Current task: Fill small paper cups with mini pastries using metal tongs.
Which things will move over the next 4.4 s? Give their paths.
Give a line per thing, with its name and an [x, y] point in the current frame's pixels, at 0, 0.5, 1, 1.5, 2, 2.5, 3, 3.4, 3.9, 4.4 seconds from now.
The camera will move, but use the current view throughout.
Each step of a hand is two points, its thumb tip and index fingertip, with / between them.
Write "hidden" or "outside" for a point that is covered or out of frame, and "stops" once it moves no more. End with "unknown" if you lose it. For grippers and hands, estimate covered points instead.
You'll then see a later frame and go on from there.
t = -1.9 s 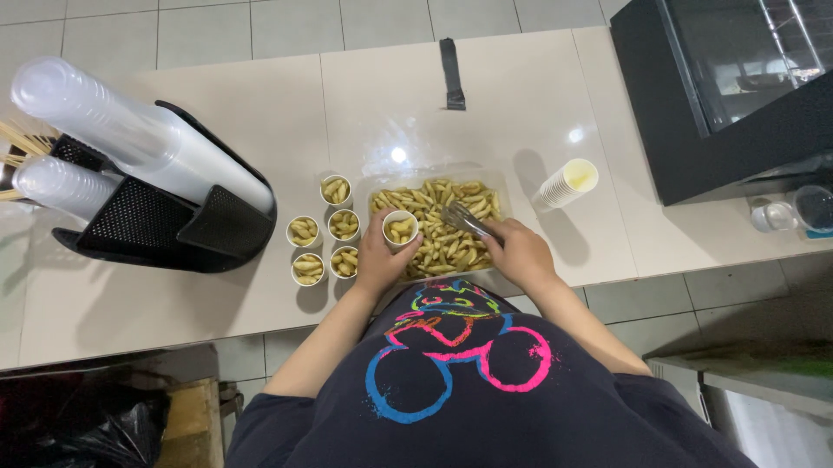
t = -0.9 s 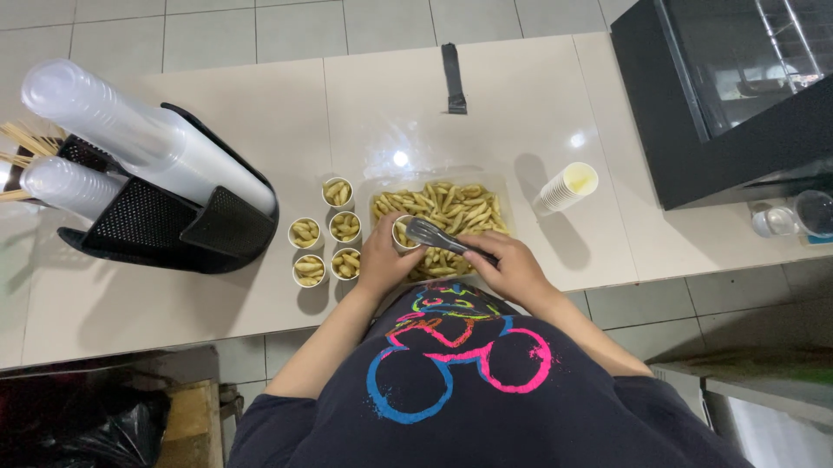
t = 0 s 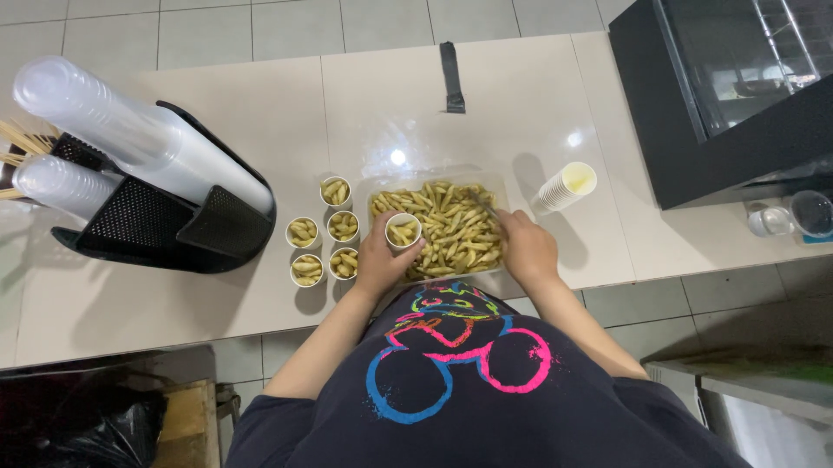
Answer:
metal tongs: [493, 214] [468, 243] [453, 265] [452, 255] [480, 223] [515, 207] [471, 244] [485, 220] [472, 212] [475, 209]
right hand: [502, 233]/[495, 215] [486, 257]/[470, 239] [460, 271]/[446, 260] [458, 267]/[443, 250] [490, 239]/[483, 220] [522, 223]/[522, 207] [481, 255]/[470, 239] [496, 232]/[493, 217] [480, 225]/[477, 210] [488, 224]/[483, 205]

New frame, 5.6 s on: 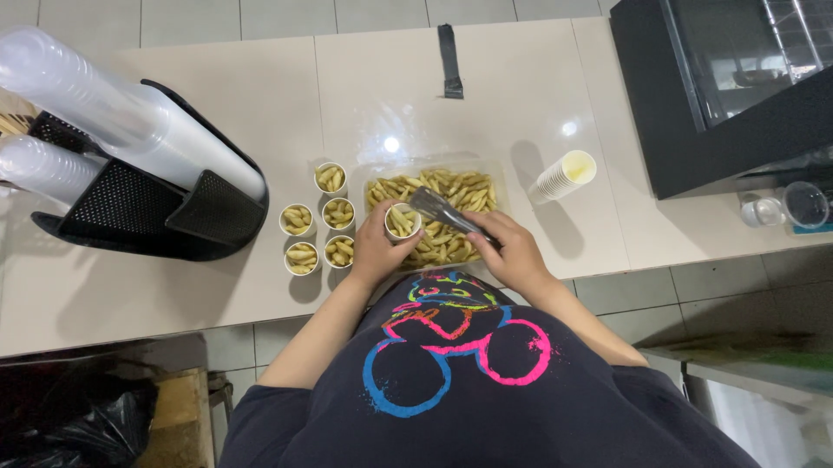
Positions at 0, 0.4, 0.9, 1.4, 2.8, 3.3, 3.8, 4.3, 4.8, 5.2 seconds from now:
metal tongs: [457, 220] [460, 236] [436, 227] [486, 206] [470, 226] [475, 209] [494, 206] [479, 203] stops
right hand: [470, 237]/[464, 215] [475, 247]/[466, 231] [441, 235]/[429, 215] [494, 220]/[492, 204] [483, 239]/[477, 222] [488, 227]/[483, 214] [495, 218]/[489, 200] [499, 222]/[481, 205] [491, 217]/[474, 200] [494, 230]/[481, 204]

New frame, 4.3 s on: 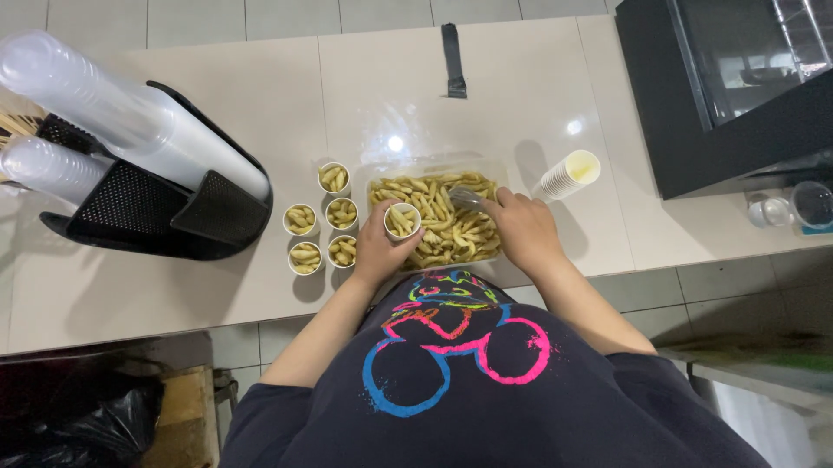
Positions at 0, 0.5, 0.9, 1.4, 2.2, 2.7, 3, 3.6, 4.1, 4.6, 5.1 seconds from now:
metal tongs: [482, 203] [476, 200] [477, 205] [484, 206] [459, 226] [461, 232] [467, 228] [476, 232] [443, 224] [459, 208] [527, 199]
right hand: [502, 222]/[484, 204] [494, 217]/[477, 200] [497, 229]/[483, 204] [495, 226]/[493, 203] [476, 244]/[467, 218] [477, 251]/[468, 226] [483, 245]/[474, 221] [492, 245]/[485, 229] [450, 236]/[437, 213] [472, 229]/[462, 204] [534, 214]/[529, 195]

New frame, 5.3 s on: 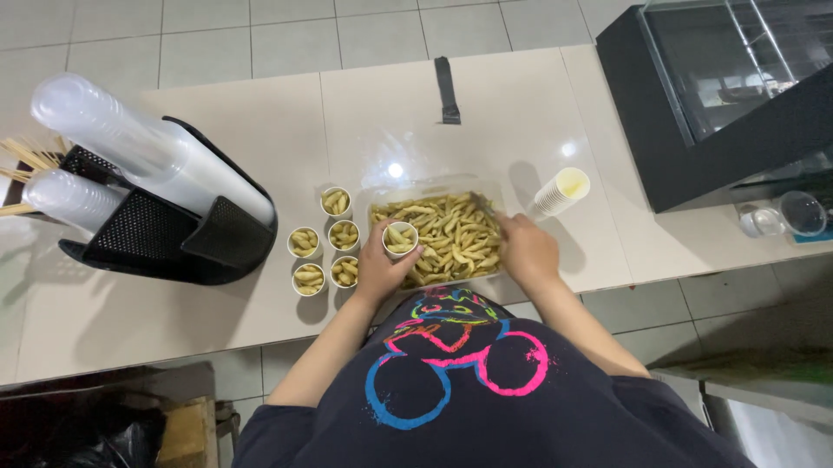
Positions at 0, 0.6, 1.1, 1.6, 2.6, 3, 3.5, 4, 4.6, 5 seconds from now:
metal tongs: [496, 217] [460, 244] [499, 216] [486, 220] [450, 250] [475, 257] [455, 244] [460, 230] [471, 229] [434, 231]
right hand: [506, 236]/[496, 218] [478, 259]/[461, 240] [509, 235]/[502, 217] [492, 236]/[489, 220] [461, 262]/[453, 246] [485, 265]/[475, 251] [459, 256]/[452, 236] [468, 246]/[463, 229] [477, 244]/[472, 224] [446, 249]/[436, 227]

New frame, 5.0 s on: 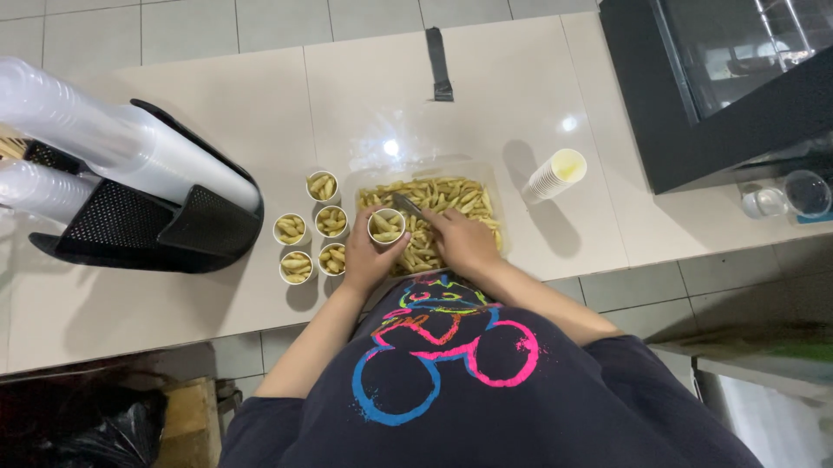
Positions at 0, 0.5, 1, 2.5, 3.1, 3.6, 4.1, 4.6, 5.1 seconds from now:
metal tongs: [423, 216] [467, 216] [473, 203] [480, 209] [477, 210] [471, 212] [443, 234] [451, 226] [463, 218]
right hand: [435, 234]/[425, 211] [474, 230]/[467, 211] [479, 220]/[477, 196] [485, 220]/[482, 205] [482, 221]/[480, 203] [481, 226]/[475, 207] [455, 246]/[446, 225] [464, 240]/[455, 217] [472, 233]/[464, 210]

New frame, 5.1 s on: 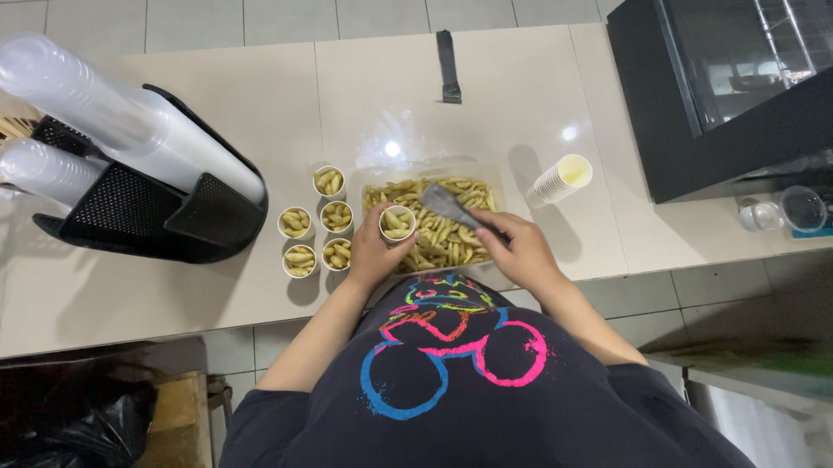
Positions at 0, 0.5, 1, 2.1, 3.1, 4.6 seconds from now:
small white paper cup of pastries: [397, 224] [393, 217] [398, 224] [348, 236] [264, 196] [276, 189]
left hand: [417, 235]/[392, 206] [413, 230]/[396, 199] [418, 240]/[399, 207] [372, 245]/[339, 216] [288, 199]/[251, 185] [312, 204]/[261, 178]
right hand: [480, 233]/[472, 211] [488, 238]/[489, 213] [489, 246]/[492, 213] [380, 260]/[363, 217] [350, 251]/[334, 206] [364, 245]/[346, 214]

